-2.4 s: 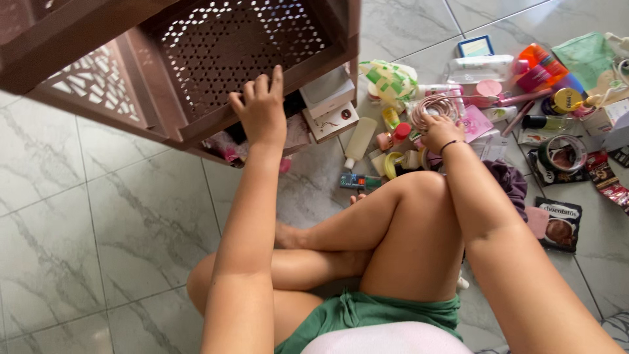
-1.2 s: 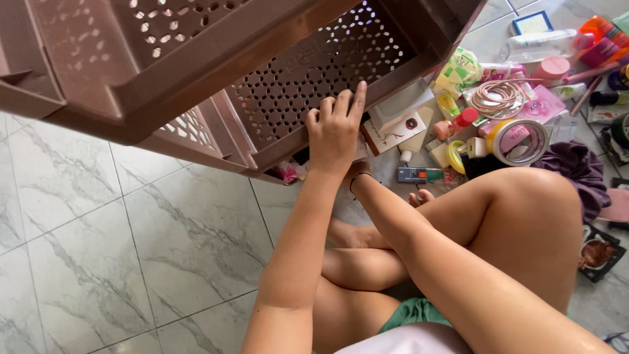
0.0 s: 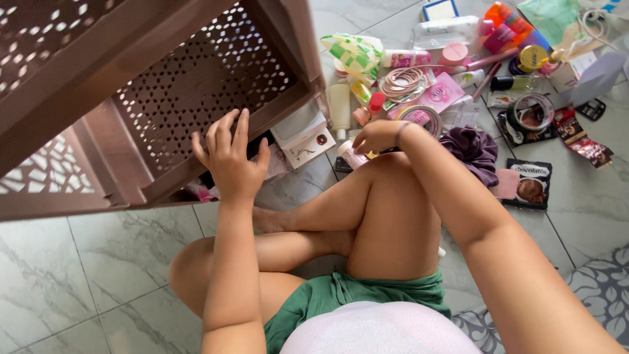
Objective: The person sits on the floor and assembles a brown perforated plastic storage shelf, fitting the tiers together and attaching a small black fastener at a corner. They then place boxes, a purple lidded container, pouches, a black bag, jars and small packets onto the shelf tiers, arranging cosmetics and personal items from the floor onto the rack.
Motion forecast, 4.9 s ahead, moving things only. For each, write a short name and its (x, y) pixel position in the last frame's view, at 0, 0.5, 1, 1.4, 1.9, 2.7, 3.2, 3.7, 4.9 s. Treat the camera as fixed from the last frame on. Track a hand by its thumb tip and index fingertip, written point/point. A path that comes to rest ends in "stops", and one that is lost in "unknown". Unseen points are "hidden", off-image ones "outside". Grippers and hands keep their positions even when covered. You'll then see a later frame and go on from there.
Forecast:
yellow and white tape roll: (420, 120) (411, 131) (396, 127) (395, 127) (409, 138) (422, 121) (414, 104) (322, 135) (273, 51)
black tape roll: (532, 112) (532, 112) (522, 119) (479, 123) (401, 101) (383, 121) (348, 154) (293, 174) hidden
left hand: (263, 140)/(248, 114) (380, 145)/(388, 130) (421, 150)/(423, 133) (423, 153)/(426, 119) (409, 121)/(373, 93) (388, 156)/(350, 104) (364, 177)/(324, 113) (338, 161)/(289, 114) (301, 91)/(246, 28)
right hand: (360, 152)/(358, 150) (417, 141)/(428, 118) (479, 144)/(506, 120) (452, 147)/(459, 140) (452, 134)/(463, 121) (435, 110)/(432, 100) (420, 87)/(411, 74) (329, 102)/(326, 88) (289, 80)/(301, 9)

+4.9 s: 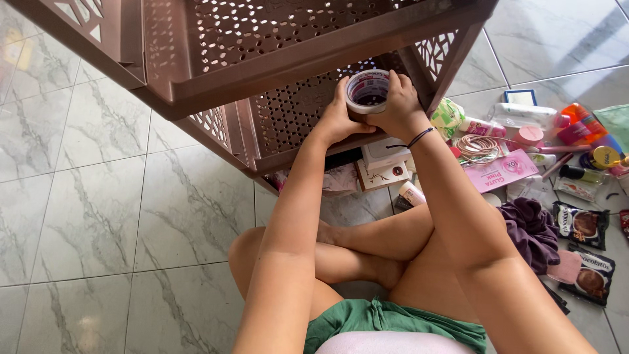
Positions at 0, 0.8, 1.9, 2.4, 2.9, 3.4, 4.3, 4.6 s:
yellow and white tape roll: (369, 91) (370, 86) hidden hidden (363, 80) (358, 49) stops
left hand: (376, 131)/(347, 71) (369, 113)/(347, 66) (360, 68)/(358, 63) (357, 71)/(360, 67) (358, 83)/(350, 62) (407, 135)/(416, 101) (455, 182)/(462, 160) (452, 192)/(455, 171)
right hand: (367, 120)/(396, 68) (377, 112)/(394, 73) (355, 66)/(353, 67) (350, 74)/(346, 73) (354, 80)/(363, 62) (407, 126)/(415, 96) (484, 195)/(490, 183) (462, 183)/(483, 189)

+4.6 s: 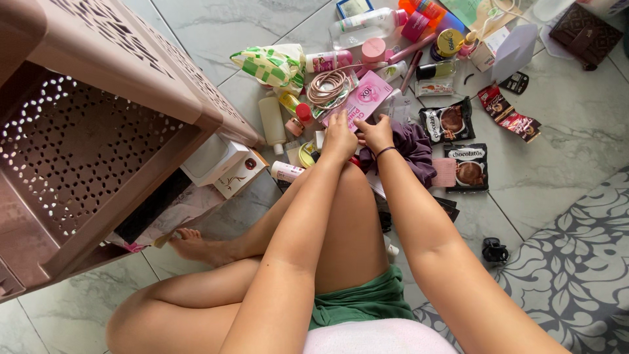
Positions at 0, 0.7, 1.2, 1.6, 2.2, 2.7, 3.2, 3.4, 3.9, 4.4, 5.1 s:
pink Gluta Pink packet: (360, 100) (376, 117) (221, 146) (65, 145) (43, 180) (21, 192) (17, 193) (6, 193) stops
left hand: (349, 126)/(344, 102) (349, 107)/(338, 83) (205, 115)/(203, 100) (124, 137)/(114, 137) (95, 137)/(98, 123) (141, 158)/(93, 153) (145, 153)/(103, 145) (154, 155)/(118, 145) (173, 129)/(159, 110) (329, 103)/(325, 77) (411, 107)/(403, 89)
right hand: (352, 115)/(377, 108) (408, 105)/(392, 94) (312, 130)/(315, 71) (160, 99)/(154, 53) (85, 142)/(94, 141) (80, 143)/(95, 140) (60, 130)/(69, 123) (73, 122)/(79, 100) (169, 120)/(149, 95) (341, 102)/(341, 75) (432, 104)/(441, 87)

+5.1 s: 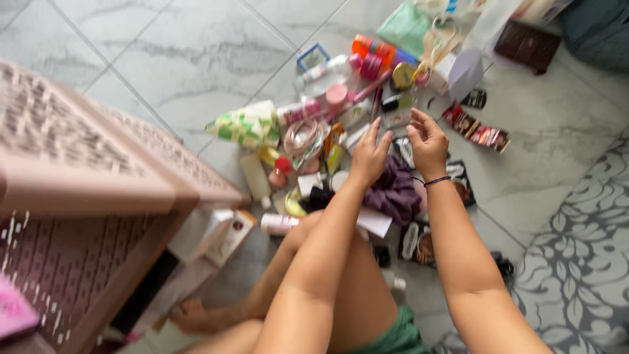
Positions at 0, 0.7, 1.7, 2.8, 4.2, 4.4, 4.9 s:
pink Gluta Pink packet: (14, 307) (14, 307) (14, 307) (14, 307) (105, 187) (110, 173) (102, 214)
flat green pouch: (405, 28) (409, 44) (427, 29) (168, 241) (123, 260) (144, 214) hidden
left hand: (388, 133)/(377, 117) (395, 82)/(387, 70) (381, 93)/(368, 77) (217, 239)/(205, 219) (114, 232)/(120, 232) (87, 188)/(97, 192) (47, 216)/(41, 215)
right hand: (407, 126)/(412, 109) (411, 64)/(418, 49) (416, 71)/(426, 49) (252, 251)/(211, 189) (119, 185)/(123, 172) (136, 175)/(144, 157) (123, 205)/(112, 187)

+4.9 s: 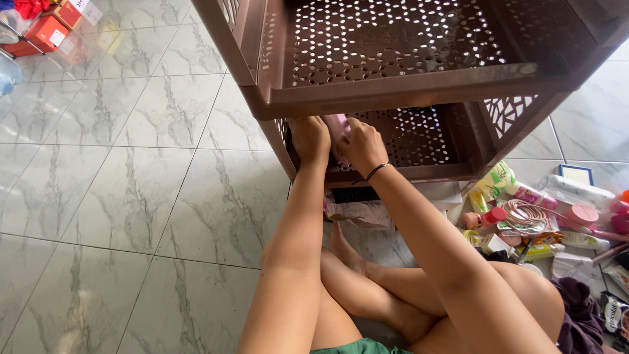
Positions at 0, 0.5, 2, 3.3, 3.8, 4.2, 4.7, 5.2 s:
pink Gluta Pink packet: (338, 132) (332, 137) (343, 136) hidden hidden hidden (312, 125) (312, 125)
flat green pouch: hidden hidden (357, 117) hidden hidden hidden (323, 105) (323, 105)
left hand: (313, 107)/(308, 103) (320, 102)/(317, 105) (349, 144)/(335, 124) (333, 126)/(325, 119) (332, 138)/(320, 120) (330, 140)/(316, 117) (399, 190)/(394, 162) (529, 255)/(547, 224)
right hand: (342, 139)/(347, 124) (325, 141)/(328, 137) (369, 105)/(418, 107) (340, 80)/(338, 83) (327, 120)/(333, 115) (326, 123)/(333, 116) (390, 176)/(392, 152) (535, 257)/(549, 241)

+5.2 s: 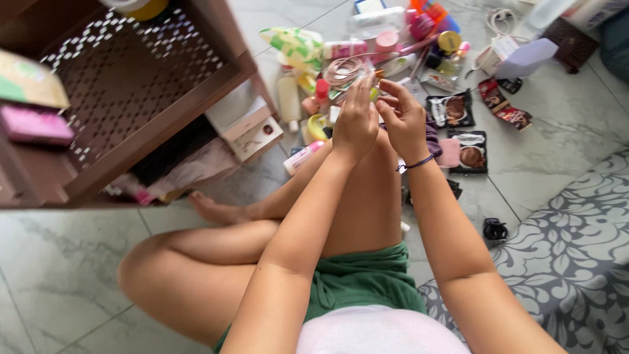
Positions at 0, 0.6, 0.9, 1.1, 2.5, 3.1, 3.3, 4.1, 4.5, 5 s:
small white Hypafix box: (496, 55) (496, 55) (496, 55) (496, 55) (395, 82) (189, 94) (146, 70) hidden hidden (64, 55)
left hand: (372, 105)/(369, 70) (409, 124)/(409, 101) (407, 137)/(411, 117) (407, 135)/(410, 115) (388, 108)/(378, 68) (215, 111)/(176, 79) (168, 93)/(135, 74) (149, 62)/(142, 55) (135, 63)/(120, 46) (252, 117)/(241, 83)
right hand: (379, 103)/(382, 82) (420, 127)/(427, 113) (420, 137)/(431, 124) (430, 126)/(444, 111) (407, 97)/(403, 94) (224, 114)/(200, 47) (184, 94)/(157, 31) (132, 65)/(123, 46) (144, 71)/(123, 39) (259, 107)/(242, 71)

